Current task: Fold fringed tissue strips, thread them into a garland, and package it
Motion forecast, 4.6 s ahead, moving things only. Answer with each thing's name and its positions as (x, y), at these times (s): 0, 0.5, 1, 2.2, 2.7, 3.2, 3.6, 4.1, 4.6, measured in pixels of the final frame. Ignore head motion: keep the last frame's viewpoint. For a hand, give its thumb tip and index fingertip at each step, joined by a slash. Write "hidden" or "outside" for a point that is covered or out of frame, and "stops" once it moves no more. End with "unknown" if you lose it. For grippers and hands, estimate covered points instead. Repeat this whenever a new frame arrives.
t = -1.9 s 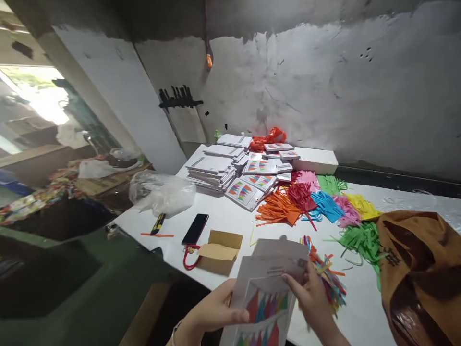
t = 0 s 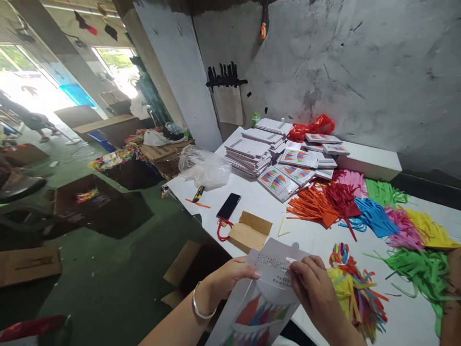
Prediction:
flat white printed packaging box: (259, 300) (272, 291) (276, 277) (269, 303) (198, 289) (177, 314) (163, 333) (293, 308) (395, 319)
left hand: (259, 278)/(270, 271) (273, 274)/(286, 264) (291, 300)/(304, 272) (276, 272)/(282, 272) (188, 249)/(190, 244) unknown
right hand: (294, 274)/(290, 273) (300, 274)/(290, 264) (313, 302)/(297, 287) (304, 281)/(297, 269) (284, 279)/(282, 285) (220, 294)/(222, 289) (233, 285)/(233, 284) (315, 292)/(310, 273) (416, 336)/(408, 321)

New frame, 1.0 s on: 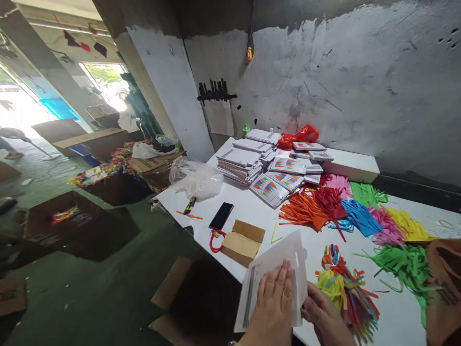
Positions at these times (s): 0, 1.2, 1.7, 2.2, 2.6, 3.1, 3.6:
flat white printed packaging box: (268, 281) (261, 306) (190, 301) (168, 330) outside (282, 307) (375, 308)
left hand: (284, 304)/(293, 273) (267, 275)/(273, 275) (180, 260)/(182, 255) unknown
right hand: (302, 300)/(288, 289) (294, 282)/(286, 271) (276, 284)/(275, 290) (215, 309)/(217, 304) (228, 298)/(227, 297) (303, 290)/(296, 272) (394, 323)/(386, 308)

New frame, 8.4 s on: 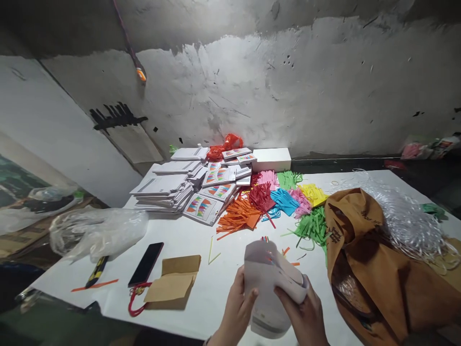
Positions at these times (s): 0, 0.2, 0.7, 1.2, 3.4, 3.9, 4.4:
flat white printed packaging box: (270, 288) (273, 295) (272, 299) (270, 308) (276, 309) (273, 316) (279, 310)
left hand: (255, 283)/(256, 267) (254, 274)/(259, 270) (251, 279)/(254, 278) (259, 291)/(260, 290) (205, 299)/(229, 310) (197, 330)/(238, 320) (220, 282)/(228, 287)
right hand: (279, 287)/(286, 275) (287, 287)/(294, 280) (294, 290)/(296, 278) (282, 306)/(276, 284) unknown

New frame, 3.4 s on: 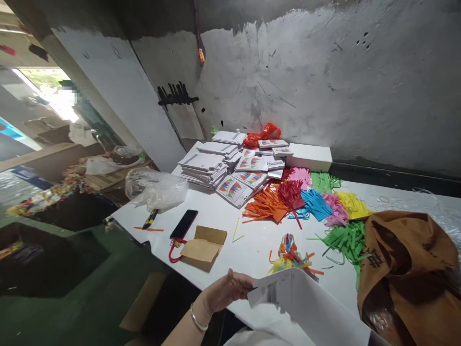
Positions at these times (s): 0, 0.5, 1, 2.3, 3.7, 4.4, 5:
flat white printed packaging box: (306, 309) (300, 314) (306, 311) (314, 333) (310, 318) (317, 295) (307, 300)
left hand: (239, 273)/(256, 290) (230, 296)/(261, 302) (250, 262)/(253, 268) (320, 340)/(319, 306) (255, 267)/(257, 261) (285, 273)/(291, 271) (279, 268)/(273, 259)

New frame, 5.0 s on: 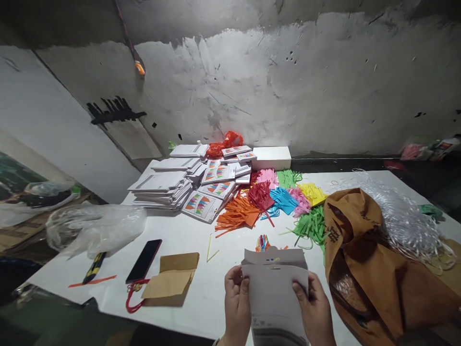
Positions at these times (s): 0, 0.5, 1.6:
left hand: (244, 277)/(242, 269) (242, 282)/(241, 279) (245, 287)/(242, 286)
right hand: (294, 284)/(297, 276) (304, 289)/(305, 290) (304, 283)/(302, 286)

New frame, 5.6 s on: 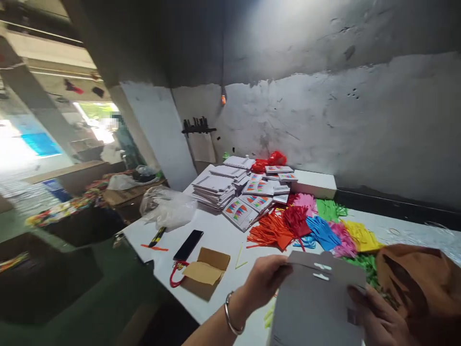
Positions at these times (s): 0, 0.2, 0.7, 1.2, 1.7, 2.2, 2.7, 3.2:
flat white printed packaging box: (317, 308) (320, 318) (324, 324) (291, 327) outside outside stops
left hand: (293, 274)/(297, 274) (291, 262)/(298, 265) (308, 283)/(321, 289) (312, 271)/(322, 277) (315, 303)/(323, 306) (321, 316)/(331, 315) (324, 322)/(336, 323) (328, 323)/(341, 328)
right hand: (352, 295)/(346, 279) (355, 296)/(345, 282) (357, 306)/(344, 281) (327, 299)/(322, 281) (317, 330)/(318, 320) (325, 337)/(327, 336) (326, 342)/(317, 322) outside/(315, 325)

